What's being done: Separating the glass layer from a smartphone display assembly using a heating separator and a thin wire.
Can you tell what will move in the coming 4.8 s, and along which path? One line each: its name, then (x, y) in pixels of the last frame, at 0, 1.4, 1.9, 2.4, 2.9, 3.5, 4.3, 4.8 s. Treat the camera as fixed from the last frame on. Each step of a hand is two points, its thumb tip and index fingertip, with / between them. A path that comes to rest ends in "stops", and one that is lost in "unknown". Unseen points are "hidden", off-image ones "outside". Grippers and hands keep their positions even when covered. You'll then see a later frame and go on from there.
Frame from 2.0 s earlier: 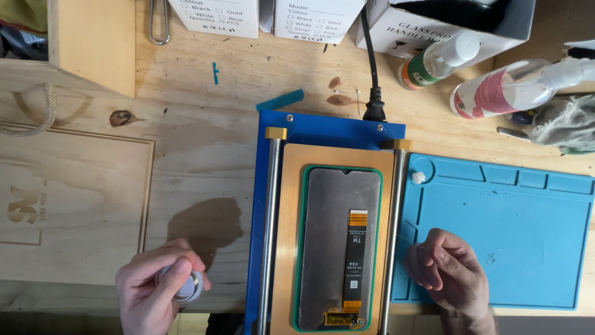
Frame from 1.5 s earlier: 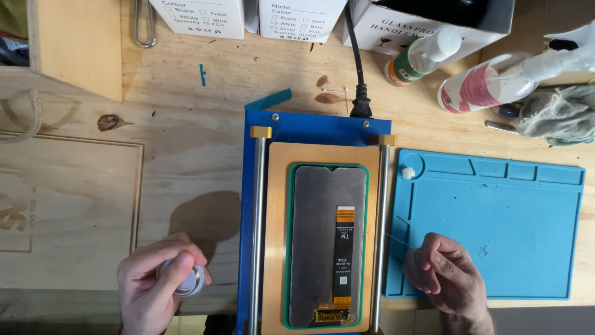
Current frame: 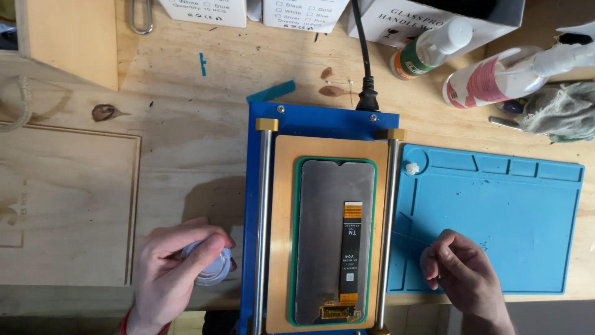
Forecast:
white wire spool: (206, 262) (161, 291) (166, 272) (176, 265) (189, 262) (198, 263) (184, 275) (168, 284)
small metal rod wire handle: hidden hidden hidden hidden hidden (438, 278) (433, 264) (419, 257)
thin cutting wire: (411, 238) hidden hidden (398, 248) (405, 254) (408, 247) (406, 239) (399, 233)
left hand: (220, 240)/(231, 249) (166, 266)/(179, 275) (172, 250)/(185, 252) (185, 246)/(196, 246) (198, 244)/(211, 243) (208, 240)/(218, 253) (193, 252)/(206, 264) (174, 261)/(187, 270)
right hand: (441, 248)/(439, 262) (414, 242)/(410, 250) (419, 256)/(416, 269) (426, 263)/(424, 275) (433, 271)/(431, 283) (442, 259)/(434, 265) (439, 250)/(434, 251) (419, 236)/(418, 240)

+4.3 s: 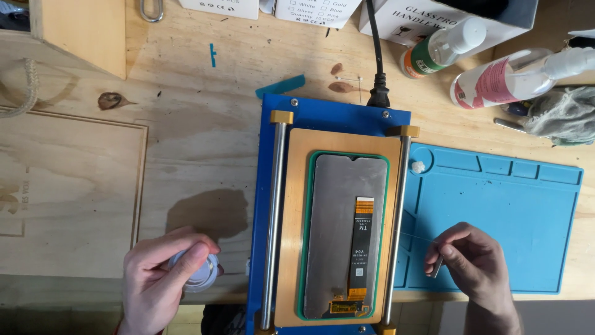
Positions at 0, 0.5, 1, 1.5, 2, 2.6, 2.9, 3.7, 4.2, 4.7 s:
white wire spool: (194, 269) (176, 278) (156, 281) (168, 264) (182, 259) (191, 258) (195, 254) (192, 266) (178, 279) (150, 289)
small metal rod wire handle: (438, 263) (425, 256) (409, 258) (417, 273) (428, 285) (437, 292) (438, 290) (431, 263) (425, 261) (412, 258)
thin cutting wire: (416, 237) (408, 232) (407, 238) (407, 245) (406, 251) (410, 256) (409, 254) (407, 237) hidden hidden
left hand: (204, 246)/(215, 258) (183, 255)/(195, 264) (159, 257)/(172, 266) (172, 243)/(185, 246) (189, 241)/(199, 240) (200, 239)/(210, 239) (211, 234)/(214, 239) (208, 245)/(218, 256) (192, 255)/(203, 266) (162, 264)/(171, 277)
right hand: (445, 249)/(439, 250) (426, 235)/(424, 239) (410, 249)/(399, 245) (418, 254)/(413, 264) (426, 267)/(423, 275) (434, 275)/(431, 282) (436, 273)/(433, 282) (438, 243)/(436, 251) (430, 240)/(428, 247) (416, 236)/(411, 244)

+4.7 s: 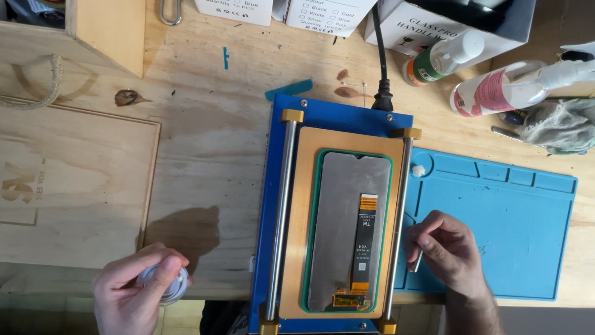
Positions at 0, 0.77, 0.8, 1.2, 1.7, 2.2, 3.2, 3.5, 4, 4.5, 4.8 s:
white wire spool: (165, 282) (182, 272) (182, 271) (182, 265) (196, 260) (214, 250) (189, 276) (176, 286) (169, 291) (169, 280) (170, 278)
small metal rod wire handle: (418, 260) (425, 278) (425, 278) (432, 286) (439, 298) (447, 299) (437, 271) (431, 264) (420, 268) (425, 281) (431, 289)
thin cutting wire: hidden (408, 247) (408, 247) (408, 251) (413, 260) (419, 260) (415, 242) (409, 238) (405, 246) (405, 254) (404, 260)
left hand: (178, 258)/(184, 271) (196, 251)/(202, 261) (197, 251)/(203, 260) (194, 245)/(201, 256) (207, 239)/(215, 250) (231, 230)/(231, 247) (202, 254)/(208, 264) (191, 266)/(198, 274) (183, 273)/(187, 286) (179, 261)/(184, 262) (179, 259)/(186, 264)
right hand: (423, 238)/(418, 246) (424, 260)/(423, 268) (424, 260)/(423, 268) (429, 267)/(429, 276) (438, 280)/(437, 289) (446, 277)/(446, 287) (438, 249)/(436, 256) (431, 243)/(430, 251) (420, 254)/(419, 261) (422, 265)/(419, 271) (425, 271)/(424, 279)

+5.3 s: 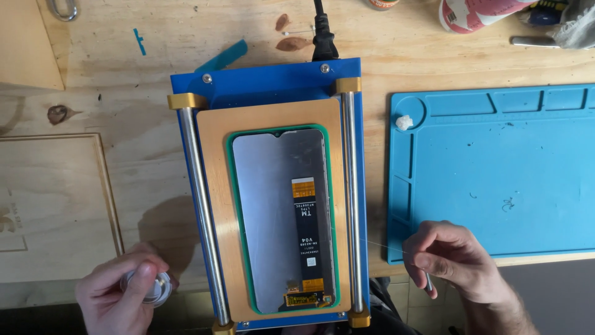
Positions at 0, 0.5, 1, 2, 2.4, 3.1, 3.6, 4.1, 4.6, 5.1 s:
white wire spool: (146, 287) (154, 284) (165, 280) (174, 291) (169, 297) (150, 309) (140, 315) (135, 316) (132, 318) (128, 294)
small metal rod wire handle: (428, 278) (438, 289) (450, 301) (455, 253) (451, 250) (432, 244) (415, 246) (404, 251) (402, 255) (397, 258)
thin cutting wire: (383, 246) (383, 251) (391, 259) (395, 235) (395, 231) (379, 228) (367, 230) (366, 231) (365, 231) (371, 232)
left hand: (148, 267)/(163, 265) (159, 263)/(175, 263) (171, 260)/(185, 260) (182, 268)/(201, 273) (176, 276)/(196, 281) (157, 291)/(177, 290) (147, 295)/(166, 296) (142, 297)/(159, 298) (139, 298)/(155, 299) (133, 292)/(133, 274)
right hand: (419, 258)/(420, 267) (428, 268)/(431, 277) (435, 276)/(442, 289) (456, 227)/(454, 240) (453, 224)/(449, 234) (432, 219)/(431, 228) (412, 223)/(413, 231) (401, 231)/(407, 239) (398, 235)/(404, 244) (393, 239)/(397, 244)

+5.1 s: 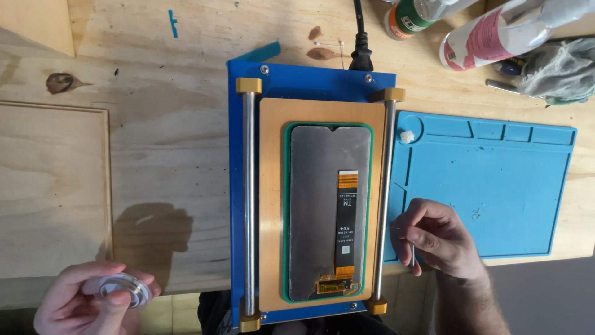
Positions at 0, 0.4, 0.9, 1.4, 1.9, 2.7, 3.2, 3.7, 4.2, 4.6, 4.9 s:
white wire spool: (124, 291) (141, 286) (146, 279) (157, 274) (182, 270) (177, 288) (162, 306) (148, 308) (152, 293) (160, 286) (170, 279)
small metal rod wire handle: (412, 252) (412, 254) (419, 262) (428, 272) (436, 279) (427, 263) (420, 258) (410, 263) (417, 267) (425, 276) (430, 282)
thin cutting wire: (391, 228) (395, 229) (396, 233) (397, 241) (402, 246) (401, 236) (396, 232) (391, 235) (393, 240) (396, 247) (401, 252)
left hand: (133, 288)/(127, 269) (150, 271)/(154, 255) (160, 260)/(173, 265) (175, 259)/(186, 255) (201, 250)/(214, 254) (192, 264)/(204, 274) (175, 281)/(188, 287) (160, 286)/(172, 291) (163, 272)/(177, 274) (170, 265)/(186, 270) (185, 256)/(199, 260)
right hand: (409, 235)/(410, 240) (409, 236)/(411, 241) (412, 241)/(414, 248) (419, 250)/(420, 259) (427, 256)/(428, 266) (425, 241)/(426, 251) (417, 237)/(419, 246) (403, 241)/(410, 248) (408, 247)/(409, 255) (415, 256)/(416, 265) (422, 261)/(423, 270)

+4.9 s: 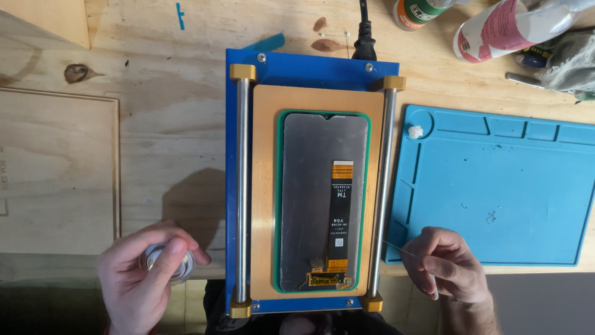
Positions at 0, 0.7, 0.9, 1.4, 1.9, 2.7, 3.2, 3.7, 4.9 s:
white wire spool: (167, 262) (184, 253) (187, 257) (177, 275) (161, 286) (134, 303) (132, 301) (139, 293) (182, 258)
small metal rod wire handle: (432, 283) (439, 288) (439, 279) (439, 264) (432, 260) (412, 258) (409, 260) (416, 271) (440, 298)
thin cutting wire: (400, 248) (400, 249) (403, 245) (399, 233) (394, 231) (386, 231) (385, 235) (389, 242) (402, 259)
left hand: (182, 240)/(197, 246) (208, 233)/(216, 245) (207, 234)/(217, 242) (195, 251)/(211, 262) (175, 265)/(190, 269) (149, 281)/(165, 294) (143, 281)/(164, 289) (150, 271)/(172, 279) (200, 237)/(215, 247)
right hand: (424, 260)/(425, 269) (429, 262)/(432, 273) (433, 255)/(436, 268) (434, 238)/(438, 250) (426, 236)/(430, 245) (405, 236)/(409, 243) (400, 239)/(402, 246) (407, 250)/(406, 256) (430, 272)/(433, 282)

